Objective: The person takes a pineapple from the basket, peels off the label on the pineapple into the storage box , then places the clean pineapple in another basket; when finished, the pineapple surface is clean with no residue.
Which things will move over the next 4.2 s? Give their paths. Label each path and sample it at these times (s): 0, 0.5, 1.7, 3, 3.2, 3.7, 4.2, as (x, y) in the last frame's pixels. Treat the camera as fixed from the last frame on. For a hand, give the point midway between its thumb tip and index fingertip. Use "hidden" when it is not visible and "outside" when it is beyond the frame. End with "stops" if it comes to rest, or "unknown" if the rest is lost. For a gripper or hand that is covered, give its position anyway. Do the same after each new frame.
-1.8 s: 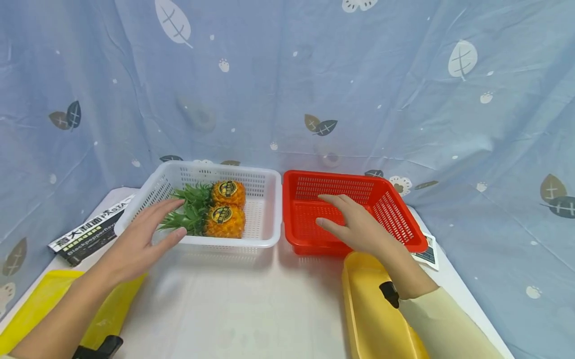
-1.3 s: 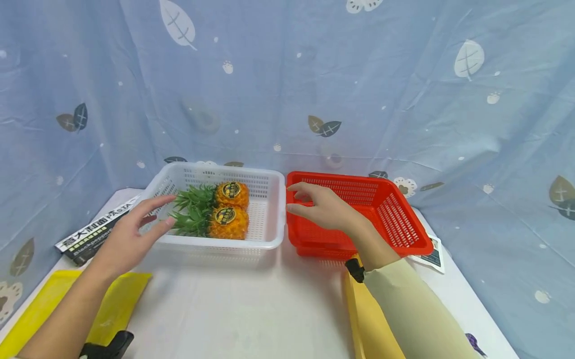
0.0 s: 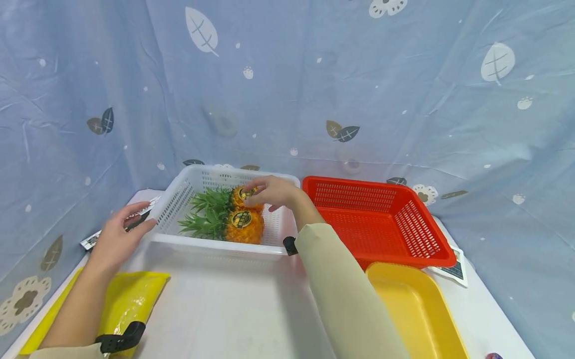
small pineapple with green crown: (235, 226) (235, 226) (234, 226) (235, 226) (239, 225) (243, 223) (242, 212)
round black and gold label: (241, 219) (241, 219) (241, 218) (241, 214) (247, 213) (251, 210) (252, 199)
right hand: (243, 198) (247, 212) (244, 224) (246, 219) (251, 219) (256, 216) (258, 205)

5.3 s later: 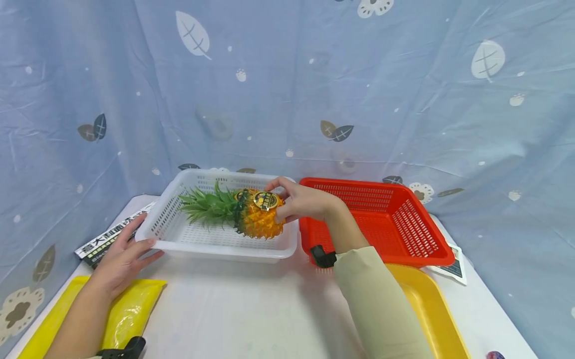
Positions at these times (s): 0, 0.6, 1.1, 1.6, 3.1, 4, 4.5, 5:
small pineapple with green crown: (251, 213) (262, 224) (277, 242) (288, 267) (294, 303) stops
round black and gold label: (264, 200) (277, 211) (293, 229) (304, 255) (307, 292) (304, 294) stops
left hand: (148, 225) (149, 226) (149, 224) (148, 224) (149, 223) (149, 224) (143, 203) (207, 237)
right hand: (271, 205) (283, 216) (299, 235) (309, 260) (316, 296) (311, 299) stops

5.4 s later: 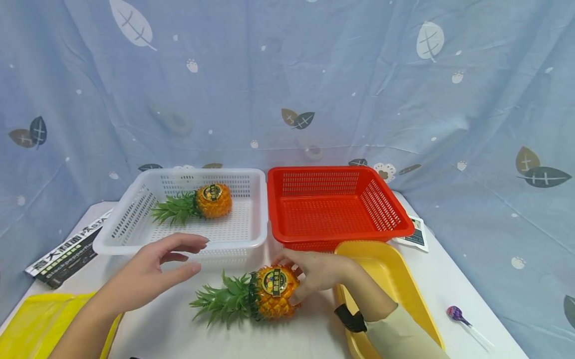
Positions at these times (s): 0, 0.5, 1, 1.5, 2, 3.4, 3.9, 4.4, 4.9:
round black and gold label: (275, 283) (276, 284) (276, 283) (277, 283) (276, 283) (279, 284) (284, 273) (301, 267) (319, 269)
left hand: (203, 256) (238, 273) (257, 283) (265, 289) (266, 292) (268, 293) (265, 293) stops
right hand: (283, 286) (283, 286) (282, 287) (283, 288) (283, 271) (284, 274) (290, 264) (309, 260) (327, 260)

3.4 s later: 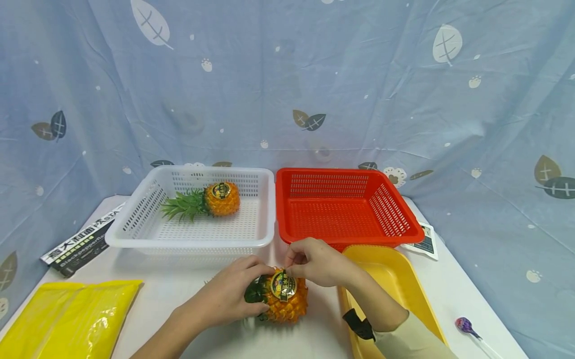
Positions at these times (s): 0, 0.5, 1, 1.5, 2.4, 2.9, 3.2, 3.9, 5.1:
round black and gold label: (284, 285) (290, 274) (307, 268) (325, 272) (358, 280) (362, 280) (360, 284) (358, 283) (354, 285)
right hand: (289, 275) (296, 266) (315, 262) (333, 264) (366, 272) (371, 273) (368, 276) (363, 277) (361, 274)

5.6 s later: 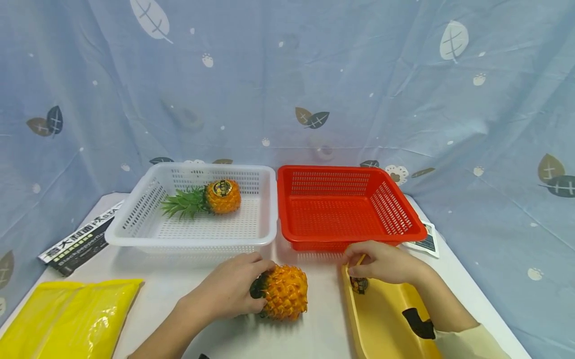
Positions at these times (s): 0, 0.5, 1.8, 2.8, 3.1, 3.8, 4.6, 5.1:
small pineapple with green crown: (277, 293) (277, 292) (278, 290) (274, 288) (276, 285) (307, 260) (348, 214) (356, 198)
left hand: (271, 288) (272, 288) (273, 290) (269, 283) (259, 265) (219, 246) (143, 226) (110, 219)
right hand: (348, 273) (333, 268) (291, 289) (289, 281) (294, 279) (330, 254) (371, 210) (376, 195)

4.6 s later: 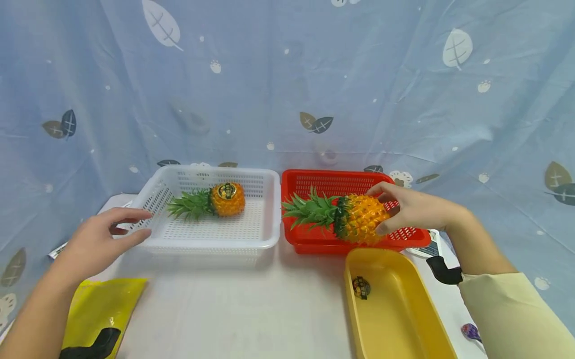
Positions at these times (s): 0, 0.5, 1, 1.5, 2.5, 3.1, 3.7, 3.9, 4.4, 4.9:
small pineapple with green crown: (350, 217) (358, 202) (354, 196) (350, 200) stops
left hand: (150, 226) (119, 218) (122, 225) (129, 224) stops
right hand: (373, 214) (378, 199) (373, 195) (368, 197) (365, 196) (362, 195) (360, 193) (361, 184) (353, 166) (326, 170)

